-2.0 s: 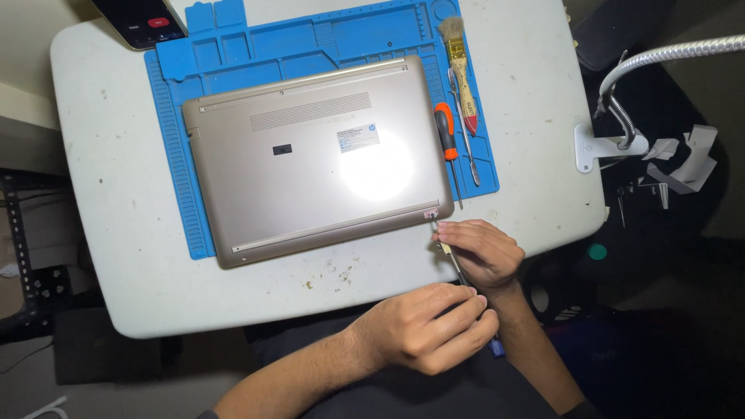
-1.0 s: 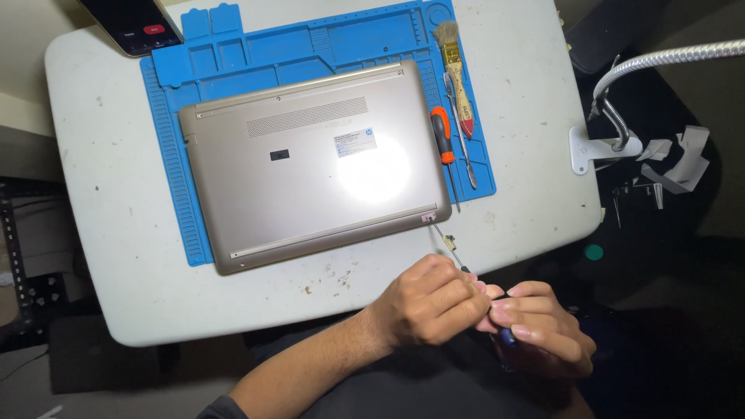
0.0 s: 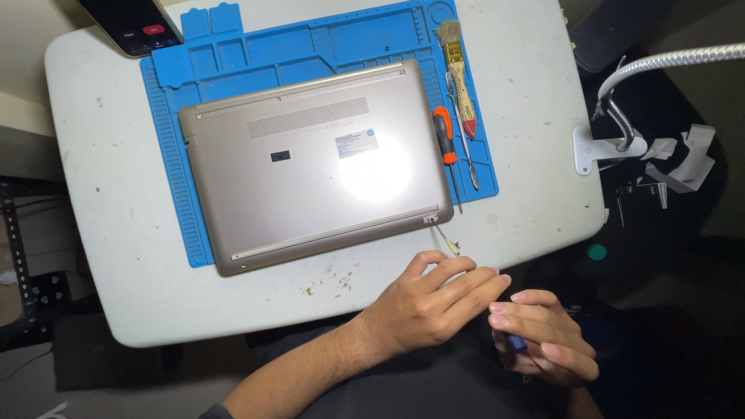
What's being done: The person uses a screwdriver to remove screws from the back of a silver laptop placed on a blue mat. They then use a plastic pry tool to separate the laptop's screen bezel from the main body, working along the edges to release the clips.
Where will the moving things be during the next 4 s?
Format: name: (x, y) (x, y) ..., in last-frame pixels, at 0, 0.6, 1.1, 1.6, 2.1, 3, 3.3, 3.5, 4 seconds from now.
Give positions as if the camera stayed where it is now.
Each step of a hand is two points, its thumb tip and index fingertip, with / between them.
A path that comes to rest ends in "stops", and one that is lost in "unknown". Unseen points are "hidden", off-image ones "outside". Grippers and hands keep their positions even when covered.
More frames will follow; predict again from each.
black screwdriver with blue cap: (473, 277) (476, 280) (475, 281) (473, 282) (468, 285) (303, 219) (299, 220) (298, 219) (279, 204)
tiny black screw: hidden hidden hidden hidden (439, 227) (397, 214) hidden hidden hidden
left hand: (485, 283)/(505, 277) (482, 281)/(490, 284) (503, 278)/(468, 295) (497, 283)/(475, 294) (478, 285)/(474, 284) (285, 207)/(281, 221) (282, 202)/(280, 224) (279, 201)/(278, 225) (264, 187)/(262, 209)
right hand: (494, 337)/(548, 350) (501, 333)/(565, 356) (486, 327)/(561, 349) (477, 328)/(512, 332) (530, 364)/(577, 325) (398, 209)/(404, 206) (339, 224)/(335, 225) (336, 222)/(328, 224) (318, 212)/(301, 207)

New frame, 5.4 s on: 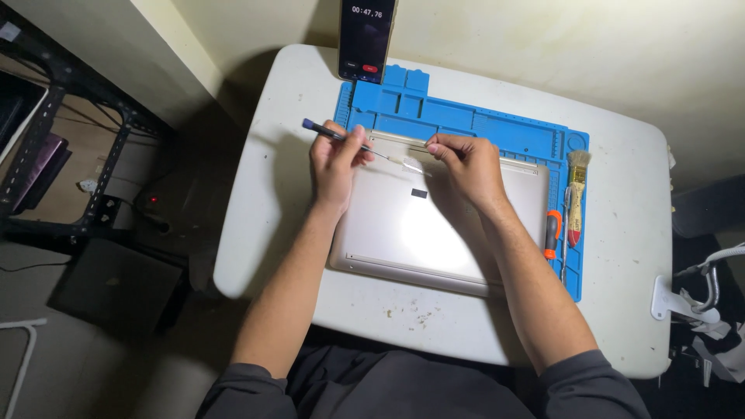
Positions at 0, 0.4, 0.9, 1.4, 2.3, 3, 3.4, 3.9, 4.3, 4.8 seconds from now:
black screwdriver with blue cap: (364, 148) (321, 131) (311, 127) (307, 124) (326, 168) (336, 171) (341, 178) stops
tiny black screw: (426, 145) (393, 104) (383, 100) hidden hidden hidden hidden hidden hidden hidden
left hand: (359, 126)/(350, 141) (302, 116)/(303, 127) (290, 114)/(293, 124) (278, 126)/(290, 132) (318, 197)/(323, 178) (334, 201)/(329, 179) (384, 291)/(349, 228) (377, 283)/(349, 253) (369, 272)/(352, 250) (383, 278)/(371, 243)
right hand: (426, 145)/(427, 142) (398, 105)/(394, 99) (390, 102)/(384, 94) (397, 103)/(403, 103) (498, 270)/(514, 249) (488, 300)/(534, 251) (498, 304)/(554, 270) (500, 303)/(548, 281) (505, 302)/(542, 292) (514, 301)/(589, 303)

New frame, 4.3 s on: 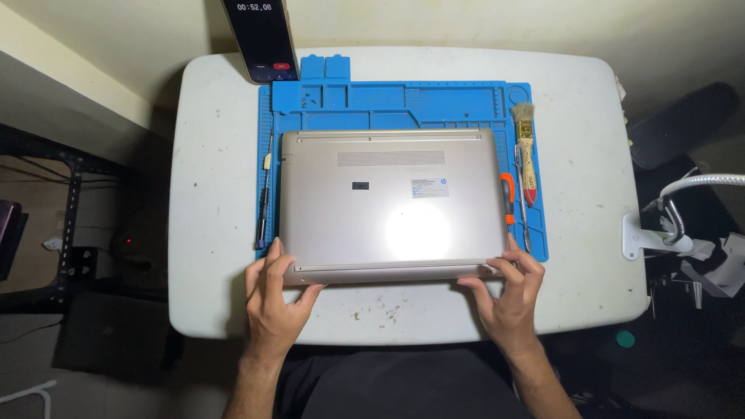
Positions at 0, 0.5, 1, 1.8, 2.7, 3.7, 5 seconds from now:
silver laptop: (393, 205) (393, 206) (396, 198) (399, 167) (395, 176) stops
flat metal pry tool: (521, 198) (521, 198) (521, 198) (521, 198) (523, 196) (433, 289) (329, 223)
left hand: (321, 276)/(292, 261) (317, 287)/(302, 252) (304, 268)/(292, 224) (301, 90)/(268, 95) (322, 152)/(275, 108) (410, 269)/(418, 266) (348, 246)/(348, 209)
right hand: (460, 278)/(492, 261) (471, 274)/(539, 263) (464, 271)/(517, 249) (463, 269)/(503, 240) (525, 221)/(534, 209) (460, 347)/(449, 328) (398, 113)/(394, 120)

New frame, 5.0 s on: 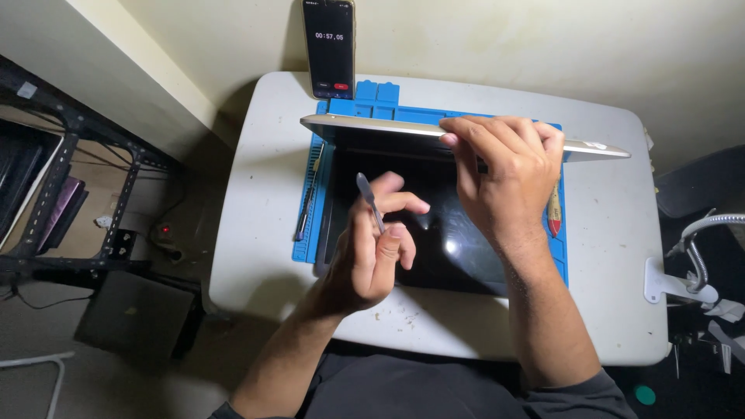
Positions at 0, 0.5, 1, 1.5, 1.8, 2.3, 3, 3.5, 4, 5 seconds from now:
flat metal pry tool: (376, 214) (375, 287) (369, 224) (387, 218) (393, 218) (387, 211) (372, 145) (431, 218) (441, 215) (459, 73)
left hand: (394, 230)/(397, 200) (404, 280)/(431, 241) (398, 183)/(406, 181) (417, 176)/(407, 189) (416, 176)/(407, 191) (427, 168)/(417, 172) (427, 139)/(405, 140) (477, 188)/(466, 196) (488, 187)/(471, 194) (504, 115)/(478, 106)
right hand: (450, 126)/(445, 132) (449, 126)/(442, 132) (450, 124)/(443, 128) (449, 125)/(444, 129) (450, 124)/(443, 128) (449, 131)/(443, 126) (517, 135)/(512, 124) (538, 137)/(538, 129) (537, 137)/(538, 128) (576, 144)/(632, 124)

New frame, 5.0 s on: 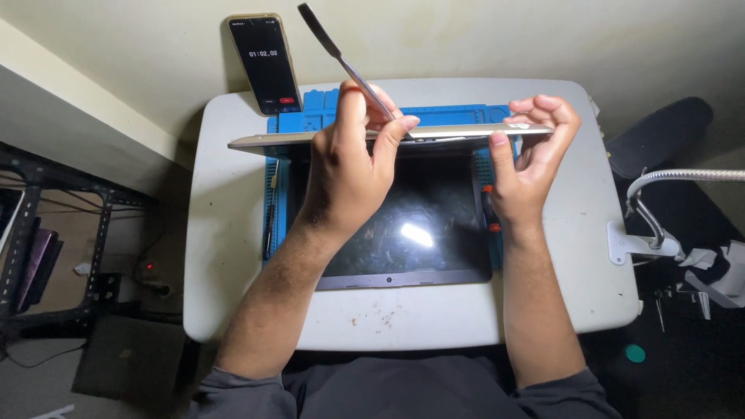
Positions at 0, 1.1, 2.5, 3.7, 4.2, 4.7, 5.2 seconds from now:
flat metal pry tool: (359, 79) (455, 206) (498, 74) (247, 256) (255, 236) (272, 230) (234, 193)
left hand: (411, 113)/(384, 108) (500, 178)/(485, 184) (511, 114)/(503, 105) (286, 209)/(265, 223) (281, 194)/(265, 211) (287, 182)/(275, 199) (263, 163)/(256, 159)
right hand: (497, 128)/(545, 102) (506, 134)/(514, 122) (510, 140)/(520, 127) (525, 135)/(524, 124) (534, 137)/(531, 125) stops

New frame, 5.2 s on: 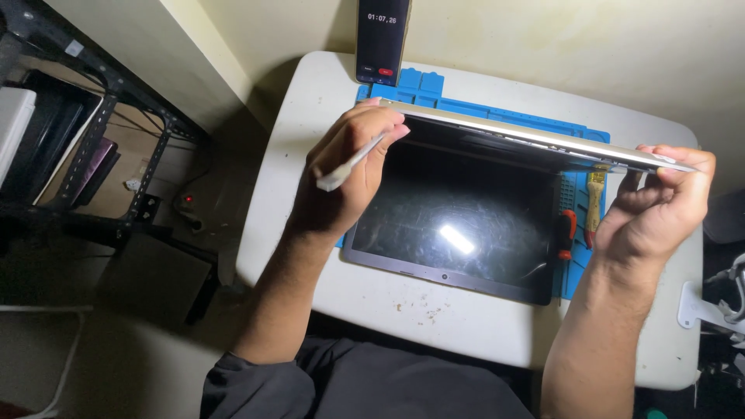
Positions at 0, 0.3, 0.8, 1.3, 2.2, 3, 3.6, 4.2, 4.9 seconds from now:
flat metal pry tool: (362, 151) (383, 54) (389, 46) (294, 165) (288, 159) (276, 119) (310, 170) (289, 172) (278, 143)
left hand: (397, 129)/(400, 122) (400, 92)/(394, 80) (409, 84)/(395, 80) (324, 147)/(310, 158) (318, 140)/(305, 153) (314, 114)/(300, 117) (337, 146)/(318, 164) (324, 148)/(308, 154) (311, 132)/(301, 140)
right hand: (667, 177)/(669, 165) (666, 175)/(664, 163) (667, 175)/(665, 163) (671, 166)/(668, 159) (662, 172)/(652, 187) (674, 161)/(665, 153) (674, 161)/(664, 153) (648, 186)/(662, 168) (679, 165)/(671, 167)

